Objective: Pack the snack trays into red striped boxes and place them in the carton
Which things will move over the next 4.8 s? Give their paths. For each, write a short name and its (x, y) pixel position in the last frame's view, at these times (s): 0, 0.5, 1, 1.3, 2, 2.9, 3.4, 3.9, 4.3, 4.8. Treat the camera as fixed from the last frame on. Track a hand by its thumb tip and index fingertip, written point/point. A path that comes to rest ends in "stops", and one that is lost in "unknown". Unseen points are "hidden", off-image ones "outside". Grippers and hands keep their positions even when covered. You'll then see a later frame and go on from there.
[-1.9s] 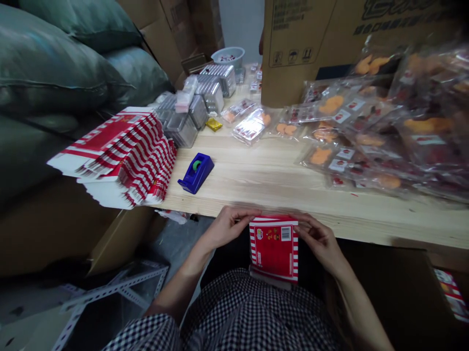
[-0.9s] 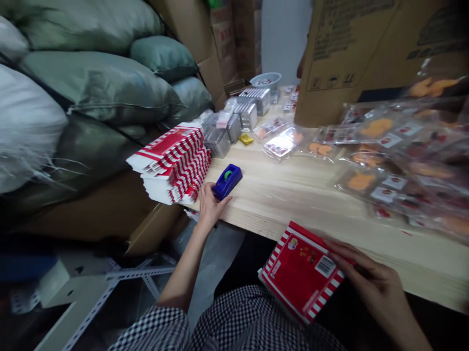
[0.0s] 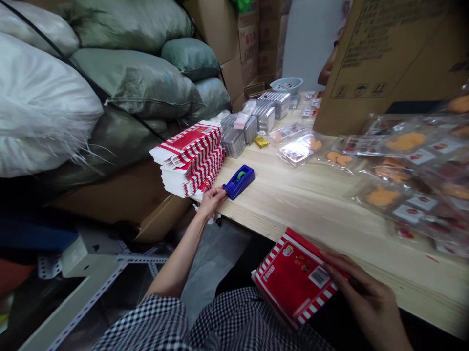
red striped box: (296, 278) (299, 272) (297, 272) (295, 274) (323, 245) (356, 206) (336, 219) (322, 221) (324, 222) (337, 225)
clear wrapped snack tray: (300, 149) (300, 149) (300, 149) (300, 149) (300, 149) (300, 149) (300, 149) (304, 145) (302, 144) (352, 175)
left hand: (228, 189)/(225, 194) (288, 241)/(285, 228) (297, 244)/(273, 215) (292, 247)/(276, 216) (286, 226)/(285, 218) (300, 195)/(296, 205) (300, 205)/(290, 219) (297, 165)/(299, 149) (286, 146)/(288, 144) (313, 163)/(308, 165)
right hand: (331, 271)/(325, 259) (315, 262)/(306, 248) (309, 265)/(295, 242) (313, 264)/(299, 247) (381, 264)/(380, 251) (371, 229)/(361, 214) (346, 231)/(350, 209) (318, 250)/(321, 216) (319, 249)/(324, 218) (390, 182)/(381, 172)

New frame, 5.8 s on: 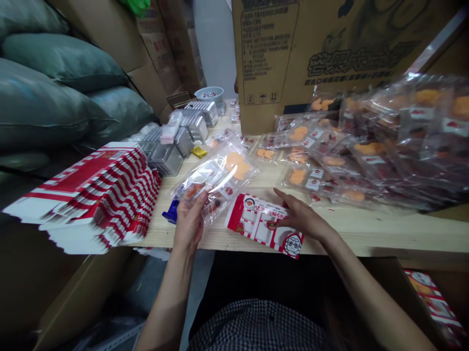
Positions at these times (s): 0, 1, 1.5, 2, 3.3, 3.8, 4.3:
red striped box: (265, 224) (259, 229) (258, 227) (260, 228) (260, 230) (265, 232) (273, 230)
clear wrapped snack tray: (216, 181) (190, 238) (192, 244) (202, 238) hidden (210, 220) (227, 220)
left hand: (208, 193)/(200, 187) (183, 248)/(176, 237) (186, 248)/(183, 239) (195, 241)/(196, 230) unknown
right hand: (276, 219)/(275, 189) (258, 251)/(250, 211) (259, 245)/(249, 208) (261, 247)/(248, 210) (260, 250)/(249, 214) (261, 247)/(251, 213) (267, 244)/(259, 211)

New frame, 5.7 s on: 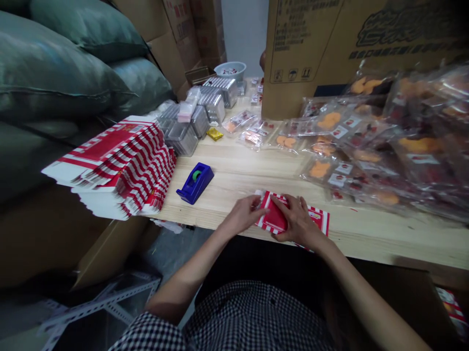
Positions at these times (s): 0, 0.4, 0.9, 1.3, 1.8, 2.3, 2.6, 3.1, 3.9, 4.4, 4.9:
red striped box: (290, 220) (287, 185) (281, 196) (283, 192) (283, 191) (282, 189) (285, 190) (284, 189) (282, 196) (286, 203) (270, 284)
clear wrapped snack tray: hidden (283, 163) (287, 179) (287, 178) (288, 177) (286, 174) (289, 176) (286, 177) (285, 179) hidden hidden
left hand: (266, 208)/(265, 197) (277, 189)/(263, 164) (260, 193)/(259, 173) (269, 191)/(267, 177) (254, 185)/(253, 167) (261, 172)/(263, 174) (261, 175)/(262, 177) (259, 181)/(261, 180) (264, 174)/(272, 171) (270, 173)/(274, 166) (256, 235)/(258, 229)
right hand: (275, 232)/(272, 198) (269, 201)/(326, 172) (310, 204)/(304, 191) (303, 197)/(295, 183) (304, 193)/(298, 196) (301, 189)/(294, 189) (325, 192)/(332, 174) (312, 184)/(307, 187) (317, 183)/(313, 178) (320, 183)/(316, 176) (290, 245)/(285, 235)

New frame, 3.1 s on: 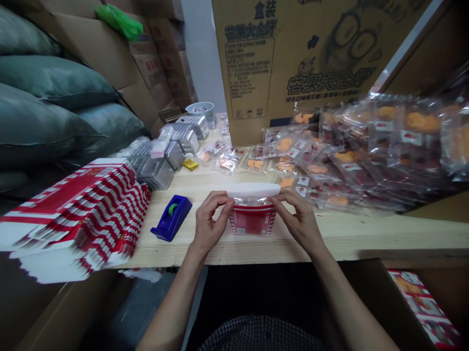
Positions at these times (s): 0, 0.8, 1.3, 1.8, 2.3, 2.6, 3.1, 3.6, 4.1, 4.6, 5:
red striped box: (253, 211) (251, 218) (256, 223) (257, 313) (258, 320) (258, 320) (256, 317) (255, 317) (260, 295) stops
left hand: (231, 207)/(233, 206) (234, 200)/(239, 196) (238, 198)/(242, 191) (239, 261)/(240, 255) (238, 264)/(244, 255) (238, 266)/(242, 264) (235, 264)/(241, 258) (240, 262)/(243, 256) (252, 259)/(253, 258) (252, 254)/(255, 252) (257, 255)/(256, 259)
right hand: (273, 202)/(270, 206) (277, 201)/(273, 198) (279, 201)/(275, 195) (270, 263)/(265, 254) (269, 263)/(268, 258) (268, 262)/(265, 262) (260, 263)/(257, 257) (262, 262)/(260, 250) (264, 271)/(258, 251) stops

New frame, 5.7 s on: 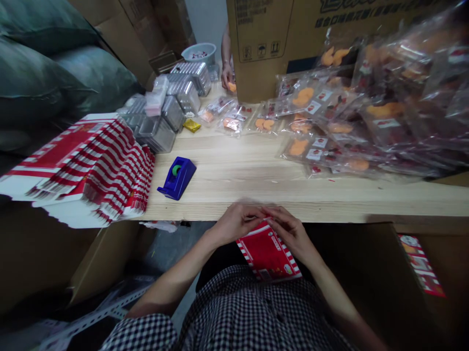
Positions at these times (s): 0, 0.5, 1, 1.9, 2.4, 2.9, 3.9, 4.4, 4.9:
red striped box: (268, 252) (272, 248) (271, 251) (270, 252) (272, 252) (266, 239) (259, 187) stops
left hand: (265, 220)/(272, 223) (244, 223)/(249, 218) (252, 231)/(252, 224) (246, 225)/(247, 228) (247, 230)/(256, 229) (243, 219)/(245, 218) (243, 184)/(255, 179) (171, 191)/(160, 188) (163, 181)/(162, 185)
right hand: (270, 222)/(263, 209) (284, 219)/(278, 216) (282, 222)/(277, 220) (282, 223)/(277, 222) (285, 223)/(281, 222) (293, 226)/(289, 225) (275, 190)/(265, 188) (275, 179)/(272, 176) (275, 181)/(272, 177)

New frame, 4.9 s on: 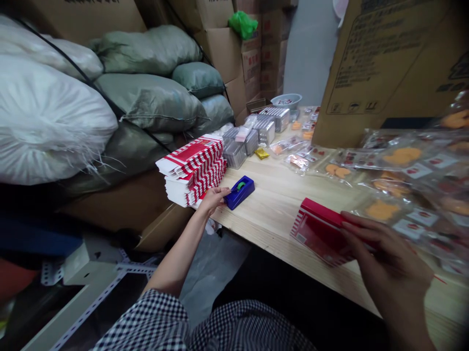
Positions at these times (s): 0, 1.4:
left hand: (233, 190)/(229, 193) (334, 217)/(302, 194)
right hand: (346, 234)/(344, 228) (345, 230)/(340, 217)

